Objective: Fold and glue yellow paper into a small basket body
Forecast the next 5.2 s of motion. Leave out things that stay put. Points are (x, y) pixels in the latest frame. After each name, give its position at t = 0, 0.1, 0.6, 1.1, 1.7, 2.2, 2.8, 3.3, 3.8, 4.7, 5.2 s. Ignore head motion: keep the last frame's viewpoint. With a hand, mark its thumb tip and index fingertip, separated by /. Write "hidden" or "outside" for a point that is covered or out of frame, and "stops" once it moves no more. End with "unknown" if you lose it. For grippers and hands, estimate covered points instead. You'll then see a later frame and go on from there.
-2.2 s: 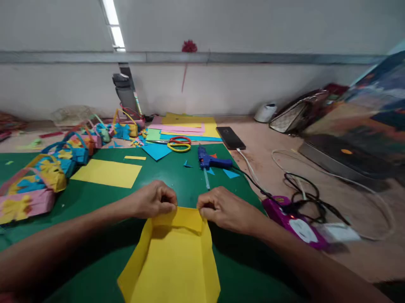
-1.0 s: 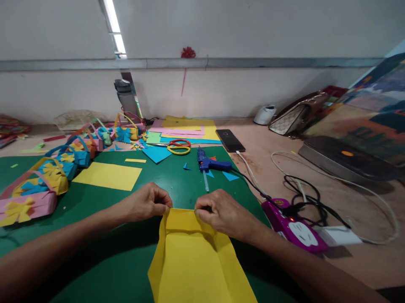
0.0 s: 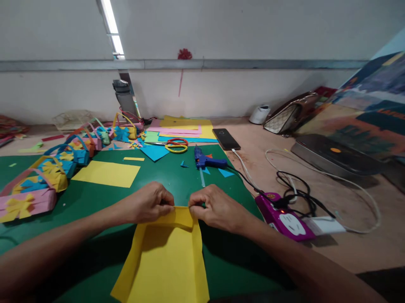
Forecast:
large creased yellow paper sheet: (166, 257) (166, 255) (168, 235) (188, 179) (199, 176) (203, 179) (200, 181) (201, 181) (201, 179) (203, 179) (203, 182)
left hand: (169, 208)/(162, 216) (169, 207)/(164, 216) (169, 193)/(162, 206) (182, 202)/(187, 191) (181, 186)/(183, 157) (188, 189)/(183, 160) (193, 197)/(184, 176) (187, 195)/(184, 177) (194, 200)/(185, 180) (195, 204)/(184, 180) (193, 201)/(184, 178)
right hand: (198, 208)/(202, 217) (198, 207)/(198, 218) (199, 194)/(191, 197) (190, 188)/(185, 199) (180, 193)/(184, 204) (193, 181)/(179, 195) (195, 182)/(184, 181) (189, 184)/(183, 195) (192, 179)/(182, 191) (194, 181)/(180, 191) (191, 184)/(181, 182)

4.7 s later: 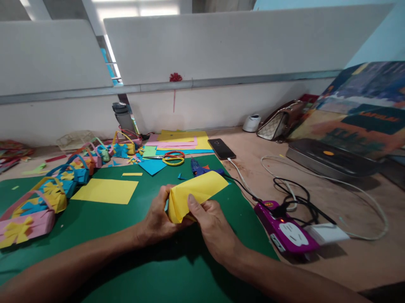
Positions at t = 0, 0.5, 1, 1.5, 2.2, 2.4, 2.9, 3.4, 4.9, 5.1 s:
large creased yellow paper sheet: (196, 191) (195, 194) (196, 194) (196, 194) (196, 195) (195, 194) (189, 189) (187, 188) (190, 197) (190, 197)
left hand: (191, 217)/(178, 192) (188, 214)/(178, 191) (188, 228)/(179, 182) (186, 218)/(181, 192) (185, 214)/(183, 194) (186, 212)/(181, 192) (187, 213)/(179, 185) (186, 216)/(176, 174) (175, 210)/(181, 185) (175, 209)/(183, 186)
right hand: (184, 193)/(174, 204) (182, 197)/(173, 195) (182, 195)/(178, 202) (180, 198)/(177, 203) (179, 199)/(176, 201) (180, 196)/(174, 196) (182, 194)/(179, 209) (184, 192)/(177, 198) (179, 201)/(177, 198) (178, 201)/(177, 197)

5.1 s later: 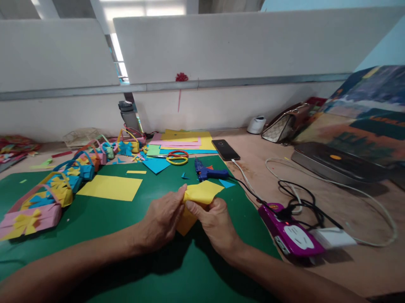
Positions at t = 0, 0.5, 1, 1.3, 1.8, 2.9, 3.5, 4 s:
large creased yellow paper sheet: (196, 196) (196, 196) (192, 198) (193, 198) (189, 199) (187, 204) (186, 200) (189, 197)
left hand: (181, 208)/(189, 185) (181, 204)/(192, 192) (178, 196)/(185, 192) (180, 196)/(185, 193) (182, 197)/(185, 194) (178, 205)/(184, 196) (177, 202)/(186, 204) (179, 196)/(184, 196)
right hand: (184, 200)/(183, 196) (183, 203)/(177, 201) (183, 207)/(182, 211) (184, 201)/(177, 197) unknown

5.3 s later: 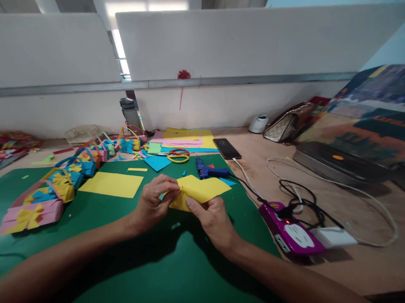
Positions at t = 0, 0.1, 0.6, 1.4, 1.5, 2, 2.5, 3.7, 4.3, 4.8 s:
large creased yellow paper sheet: (196, 191) (194, 191) (184, 188) (188, 192) (188, 192) (188, 192) (197, 186) (180, 241) (174, 244) (185, 240)
left hand: (177, 189)/(181, 191) (176, 188)/(180, 191) (171, 181)/(173, 187) (174, 185)/(177, 191) (173, 186)/(177, 191) (173, 185)/(177, 191) (188, 212)/(185, 175) (173, 206)/(169, 216) (163, 209)/(175, 198) (167, 194)/(156, 202)
right hand: (184, 199)/(179, 187) (183, 200)/(178, 188) (181, 207)/(181, 201) (188, 198)/(187, 209) (188, 199)/(189, 211) (189, 199)/(189, 210) (191, 195)/(187, 199) (191, 209)/(183, 194) (190, 211)/(188, 204) (197, 210)/(192, 197)

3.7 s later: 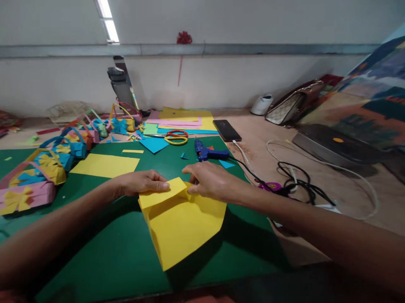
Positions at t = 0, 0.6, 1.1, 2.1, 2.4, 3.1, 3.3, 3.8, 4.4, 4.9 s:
large creased yellow paper sheet: (180, 219) (174, 222) (185, 218) (194, 222) (188, 220) (158, 233) (154, 235) (149, 238) (151, 232) (154, 231)
left hand: (174, 187)/(169, 197) (162, 190)/(174, 179) (166, 176)/(155, 184) (172, 183)/(171, 189) (175, 197)/(178, 201) (168, 200)/(167, 212) (163, 201)/(164, 209) (159, 208)/(161, 218) (152, 221)/(160, 227) (160, 222)/(159, 231)
right hand: (191, 189)/(183, 175) (190, 191)/(187, 185) (196, 191)/(192, 178) (198, 190)/(200, 195) (195, 191)/(198, 199) (192, 211)/(184, 217) (186, 213)/(183, 219) (180, 210)/(180, 207) (181, 207)/(181, 207) (179, 209)/(176, 212)

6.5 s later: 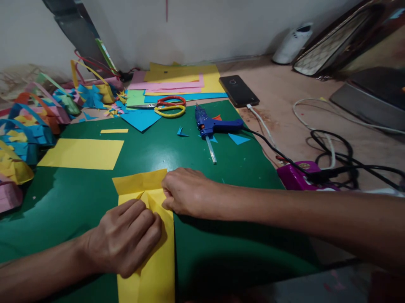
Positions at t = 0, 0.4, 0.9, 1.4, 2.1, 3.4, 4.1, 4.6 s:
large creased yellow paper sheet: (146, 240) (147, 240) (149, 241) (148, 241) (149, 250) (153, 245) (141, 238) (146, 249)
left hand: (157, 230)/(154, 235) (157, 217)/(167, 217) (157, 215)/(170, 218) (151, 213)/(169, 218) (157, 197)/(168, 202) (160, 188)/(162, 189) (155, 188)/(162, 196) (155, 189)/(160, 195)
right hand: (169, 201)/(171, 200) (171, 200)/(171, 201) (176, 199)/(175, 202) (179, 204)/(177, 204) (180, 206)/(176, 207) (178, 205)/(181, 204) (181, 208)/(183, 205) (174, 197)/(176, 205)

